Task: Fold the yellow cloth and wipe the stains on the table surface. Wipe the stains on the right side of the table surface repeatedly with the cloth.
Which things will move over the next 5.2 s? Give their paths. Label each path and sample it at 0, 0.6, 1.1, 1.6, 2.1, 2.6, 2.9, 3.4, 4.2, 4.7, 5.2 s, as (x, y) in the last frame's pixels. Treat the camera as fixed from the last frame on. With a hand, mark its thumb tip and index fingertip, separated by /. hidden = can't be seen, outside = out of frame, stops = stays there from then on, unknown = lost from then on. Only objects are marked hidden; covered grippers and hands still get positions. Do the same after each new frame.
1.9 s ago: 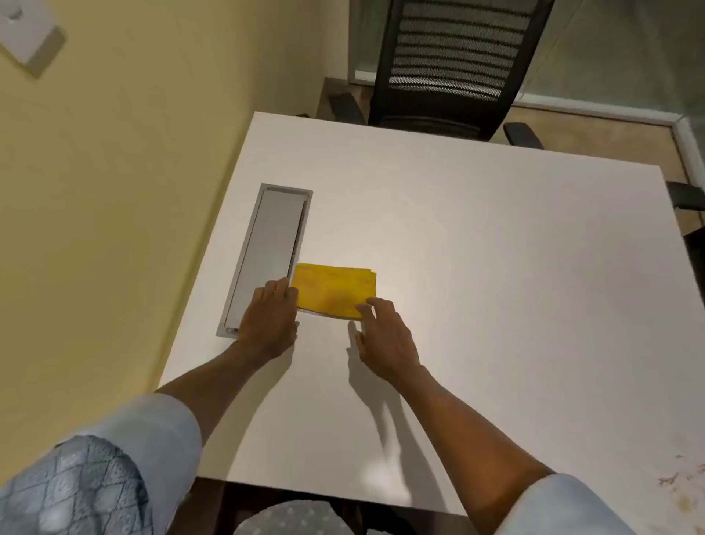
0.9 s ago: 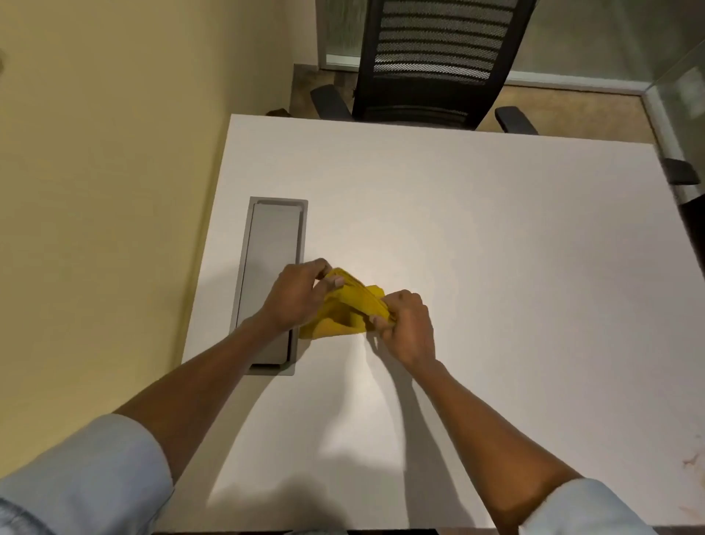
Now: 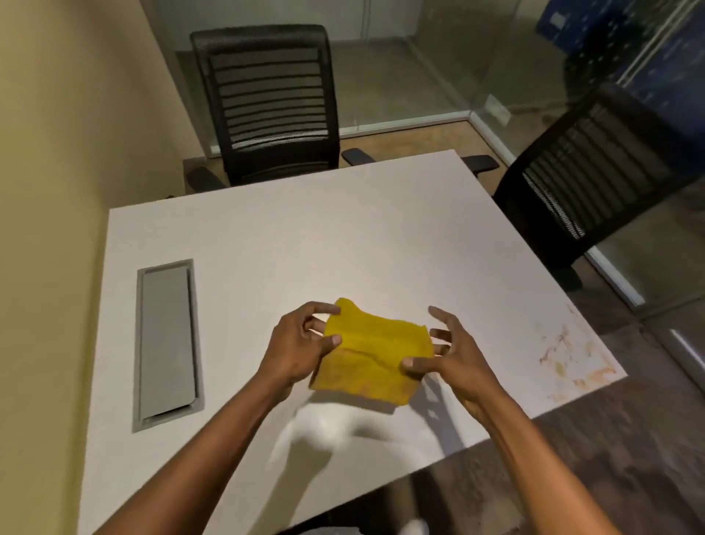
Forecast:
yellow cloth: (372, 354) (513, 424) (552, 408) (536, 389) (536, 391) (530, 371) (530, 389) (529, 381) (541, 367) stops
left hand: (338, 337)/(339, 312) (482, 414)/(482, 378) (508, 374)/(509, 366) (512, 352)/(501, 336) (512, 354)/(503, 341) (486, 346)/(465, 316) (484, 346)/(467, 314) (476, 344)/(465, 315) stops
right hand: (400, 364)/(424, 310) (545, 442)/(554, 411) (579, 425)/(597, 422) (571, 406)/(583, 396) (558, 417)/(569, 412) (502, 387)/(505, 358) (499, 406)/(507, 378) (505, 388)/(513, 365) (518, 369)/(527, 347) stops

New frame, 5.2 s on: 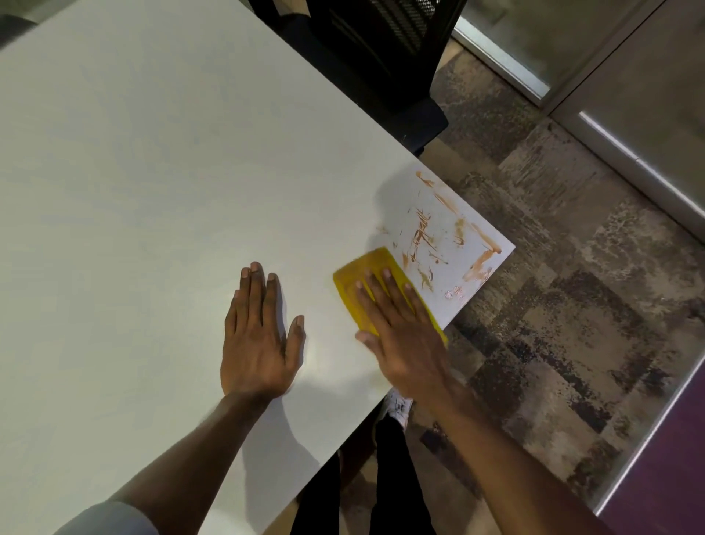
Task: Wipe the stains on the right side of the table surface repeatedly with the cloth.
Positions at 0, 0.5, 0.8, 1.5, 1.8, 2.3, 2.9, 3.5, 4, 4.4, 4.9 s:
yellow cloth: (389, 306) (365, 309) (385, 244) (380, 248) (388, 228) (384, 273) (398, 271) (416, 281) (431, 278) (420, 317) (435, 305)
left hand: (295, 315)/(264, 272) (294, 315)/(265, 273) (294, 317)/(265, 274) (294, 317)/(265, 274) (293, 318)/(264, 274) (294, 316)/(263, 273) (296, 316)/(265, 272) (338, 293)/(306, 254) (345, 285)/(313, 250) stops
right hand: (360, 328)/(363, 282) (342, 322)/(342, 281) (360, 252)/(374, 215) (353, 255)/(372, 217) (364, 232)/(379, 196) (360, 284)/(367, 244) (371, 283)/(384, 242) (391, 296)/(404, 256) (407, 296)/(419, 253) (398, 332)/(413, 290) (413, 319)/(430, 280)

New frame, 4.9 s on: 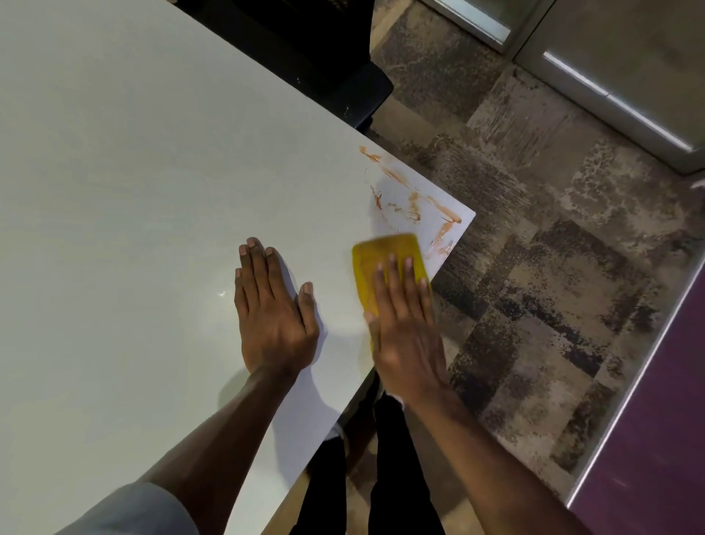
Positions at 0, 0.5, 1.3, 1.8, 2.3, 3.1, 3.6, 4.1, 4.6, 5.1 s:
yellow cloth: (394, 290) (395, 297) (392, 258) (382, 248) (377, 212) (368, 271) (364, 193) (351, 187) (350, 216) (352, 223)
right hand: (374, 308)/(386, 264) (372, 313)/(387, 270) (370, 277)/(379, 233) (359, 268)/(365, 223) (357, 230)/(361, 185) (348, 292)/(348, 247) (337, 211)/(349, 168) (338, 211)/(332, 168) (326, 233)/(331, 189) (327, 241)/(340, 199)

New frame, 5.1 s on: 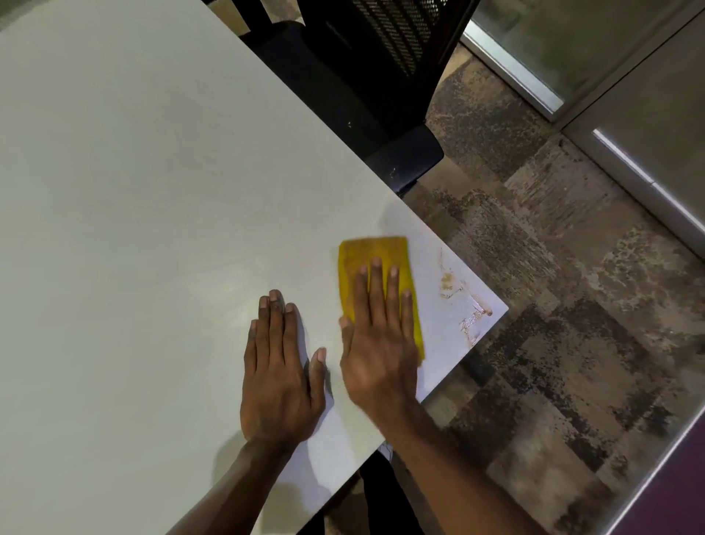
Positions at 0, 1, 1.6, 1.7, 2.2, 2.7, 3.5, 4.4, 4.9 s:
yellow cloth: (380, 298) (404, 264) (417, 285) (427, 250) (412, 333) (395, 369) (420, 366) (449, 354) (477, 316)
left hand: (314, 349)/(282, 305) (314, 347)/(282, 304) (315, 348)/(281, 306) (314, 348)/(280, 305) (312, 347)/(279, 306) (312, 348)/(277, 305) (313, 348)/(280, 305) (364, 334)/(322, 296) (361, 332)/(324, 294)
right hand: (351, 312)/(372, 271) (376, 275)/(397, 237) (392, 295)/(411, 255) (406, 263)/(429, 226) (387, 345)/(404, 302) (363, 387)/(387, 343) (416, 398)/(420, 338) (432, 374)/(455, 334) (457, 334)/(485, 296)

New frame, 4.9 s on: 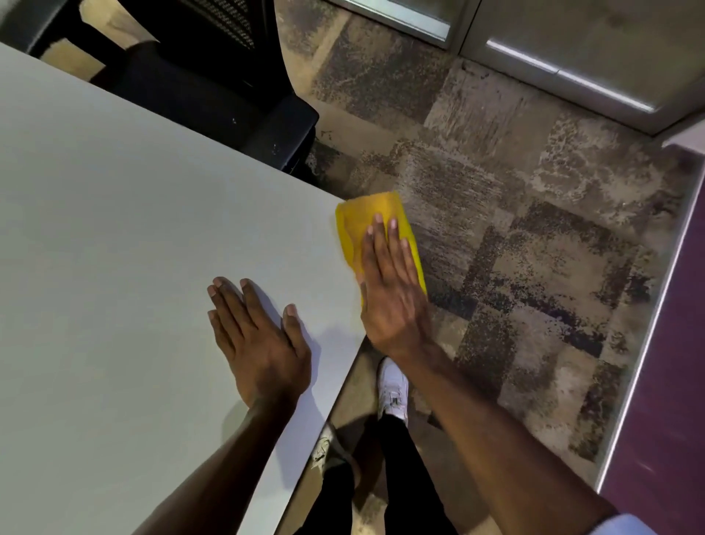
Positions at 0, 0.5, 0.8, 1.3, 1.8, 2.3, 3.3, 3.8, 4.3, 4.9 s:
yellow cloth: (380, 249) (380, 243) (364, 290) (380, 236) (380, 232) (355, 245) (352, 280) (332, 235) (328, 208) (340, 265)
right hand: (370, 273)/(380, 228) (367, 260)/(379, 218) (345, 321)/(362, 273) (356, 260)/(379, 217) (358, 250)/(381, 210) (338, 269)/(346, 223) (339, 311)/(340, 263) (322, 266)/(322, 217) (321, 233)/(326, 186) (324, 291)/(326, 243)

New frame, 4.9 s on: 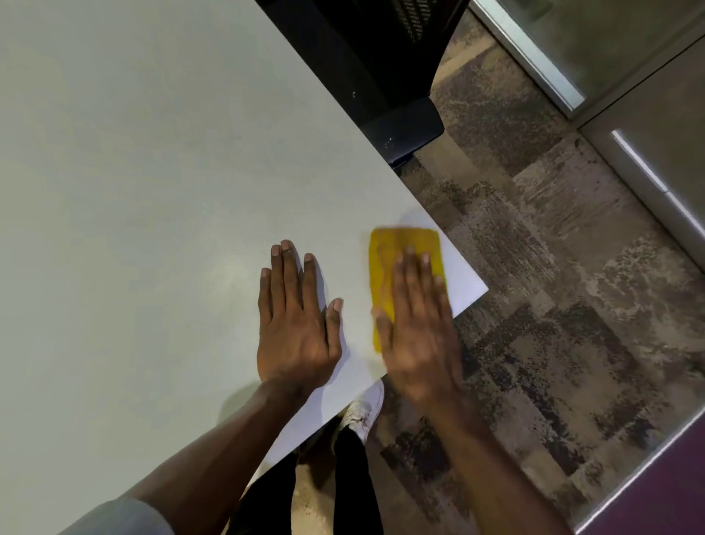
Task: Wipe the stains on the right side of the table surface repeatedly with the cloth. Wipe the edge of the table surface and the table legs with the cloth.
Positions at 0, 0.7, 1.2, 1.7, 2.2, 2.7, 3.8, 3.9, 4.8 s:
yellow cloth: (409, 287) (378, 366) (378, 376) (401, 373) (416, 351) (433, 342) (434, 336) (428, 338) (442, 336)
left hand: (330, 294)/(300, 251) (333, 295)/(298, 254) (335, 298)/(298, 254) (334, 295)/(306, 257) (412, 308)/(405, 260) (408, 305)/(399, 263) stops
right hand: (381, 304)/(405, 259) (351, 375)/(396, 349) (354, 392)/(392, 370) (392, 376)/(426, 357) (405, 371)/(445, 345) (418, 364)/(458, 338) (426, 366)/(457, 330) (421, 367)/(449, 331) (443, 366)/(464, 322)

